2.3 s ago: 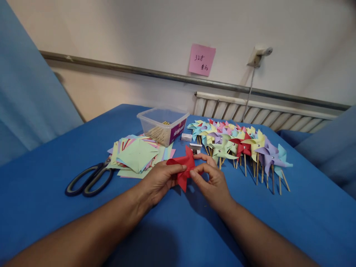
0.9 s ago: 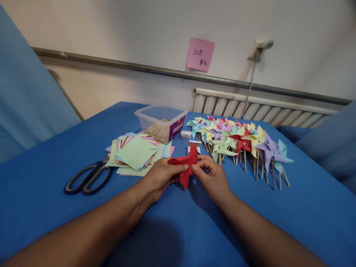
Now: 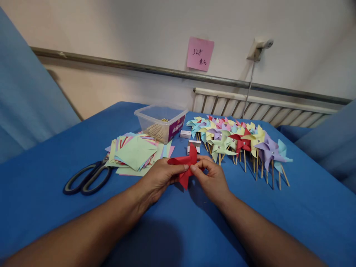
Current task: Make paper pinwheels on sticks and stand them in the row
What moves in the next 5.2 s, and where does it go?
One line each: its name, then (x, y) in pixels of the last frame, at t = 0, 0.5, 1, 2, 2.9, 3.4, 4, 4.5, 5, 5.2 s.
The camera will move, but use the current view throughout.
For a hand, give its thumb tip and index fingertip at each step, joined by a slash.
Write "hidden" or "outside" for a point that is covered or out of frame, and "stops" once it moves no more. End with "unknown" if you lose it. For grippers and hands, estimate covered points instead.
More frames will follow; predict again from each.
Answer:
red paper pinwheel: (186, 165) (186, 165) (187, 165) (186, 164) (186, 163) (186, 163) (187, 165) (188, 166) (184, 176) (183, 176)
left hand: (190, 166)/(191, 164) (189, 166)/(190, 164) (190, 168)/(190, 164) (188, 165)/(189, 162) (189, 165)/(191, 161) (189, 164)/(190, 161) (189, 167)/(190, 164) (186, 164)/(187, 162) (186, 178)/(180, 178) (186, 179)/(181, 178)
right hand: (193, 167)/(193, 173) (192, 166)/(192, 173) (190, 166)/(194, 159) (192, 167)/(193, 171) (193, 167)/(194, 171) (194, 167)/(194, 171) (191, 166)/(196, 158) (189, 167)/(195, 162) (183, 176)/(189, 168) (183, 177)/(188, 169)

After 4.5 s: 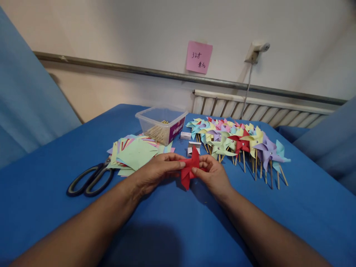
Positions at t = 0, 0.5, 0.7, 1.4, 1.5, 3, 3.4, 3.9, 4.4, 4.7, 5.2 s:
red paper pinwheel: (190, 167) (186, 177) (185, 177) (173, 152) (174, 154) (173, 152) (174, 152) (176, 153) (177, 154) (178, 154) (184, 160)
left hand: (188, 165)/(189, 163) (188, 179)/(182, 179) (187, 179)/(182, 179) (175, 153)/(169, 153) (175, 154)/(169, 155) (175, 153)/(168, 154) (176, 153)/(172, 152) (178, 153)/(173, 154) (178, 155)/(172, 156) (180, 155)/(173, 156) (186, 161)/(180, 162)
right hand: (191, 168)/(197, 163) (185, 177)/(191, 169) (184, 178)/(190, 170) (195, 157)/(192, 157) (193, 155)/(193, 155) (184, 162)/(187, 165) (195, 171)/(191, 171) (193, 172)/(191, 174) (192, 172)/(192, 174) (193, 163)/(191, 164) (188, 163)/(188, 164)

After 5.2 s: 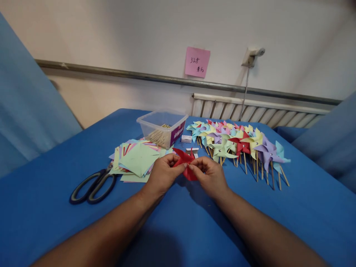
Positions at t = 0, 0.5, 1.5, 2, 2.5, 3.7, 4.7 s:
red paper pinwheel: (186, 163) (186, 163) (187, 163) (188, 163) (191, 168) (190, 170) (189, 165)
left hand: (188, 164)/(183, 166) (188, 165)/(184, 166) (187, 166)/(185, 167) (188, 168)/(187, 167) (189, 170)/(186, 170) (188, 172)/(187, 171) (189, 164)/(184, 165)
right hand: (191, 166)/(190, 167) (192, 166)/(191, 167) (191, 167)/(190, 168) (192, 168)/(196, 149) unknown

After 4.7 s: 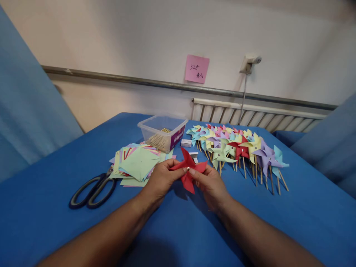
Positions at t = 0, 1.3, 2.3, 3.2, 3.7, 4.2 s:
red paper pinwheel: (189, 169) (190, 159) (184, 155) (185, 173) (188, 176) (187, 175)
left hand: (189, 169)/(184, 170) (196, 177)/(196, 161) (189, 170)/(190, 159) (186, 175)/(185, 177) (186, 182)/(184, 182) (185, 182)/(183, 182)
right hand: (191, 169)/(190, 168) (195, 169)/(190, 167) (191, 178)/(183, 160) (187, 139)/(183, 136) unknown

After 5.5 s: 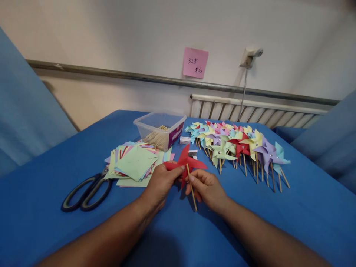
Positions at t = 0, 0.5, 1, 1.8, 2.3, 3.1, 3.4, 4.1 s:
right hand: (188, 174)/(187, 182) (187, 177)/(188, 184) (186, 179)/(188, 185) (185, 180)/(190, 186) (187, 178)/(188, 186) (185, 180)/(189, 187) stops

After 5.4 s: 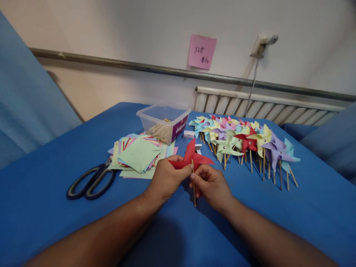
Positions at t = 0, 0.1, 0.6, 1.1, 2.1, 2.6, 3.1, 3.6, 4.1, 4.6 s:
red paper pinwheel: (191, 159) (191, 159) (190, 158) (197, 169) (197, 171) (197, 173) (197, 171) (197, 173) (197, 172) (187, 155)
wooden stick: (194, 184) (193, 184) (193, 182) (195, 193) (193, 197) (192, 199) (193, 199) (196, 201) (195, 199) (191, 178)
left hand: (195, 165)/(189, 170) (195, 165)/(189, 169) (194, 165)/(188, 167) (202, 174)/(195, 177) (201, 174)/(197, 182) (203, 176)/(198, 179) (202, 174)/(196, 182) (202, 175)/(194, 178) (200, 173)/(193, 176) (188, 157)/(187, 165)
right hand: (188, 173)/(195, 181) (188, 173)/(194, 181) (191, 170)/(196, 176) (198, 165)/(201, 169) (200, 165)/(200, 172) (199, 167)/(204, 175) (199, 167)/(204, 175) (198, 168)/(201, 173) (200, 164)/(203, 172) (186, 174)/(193, 180)

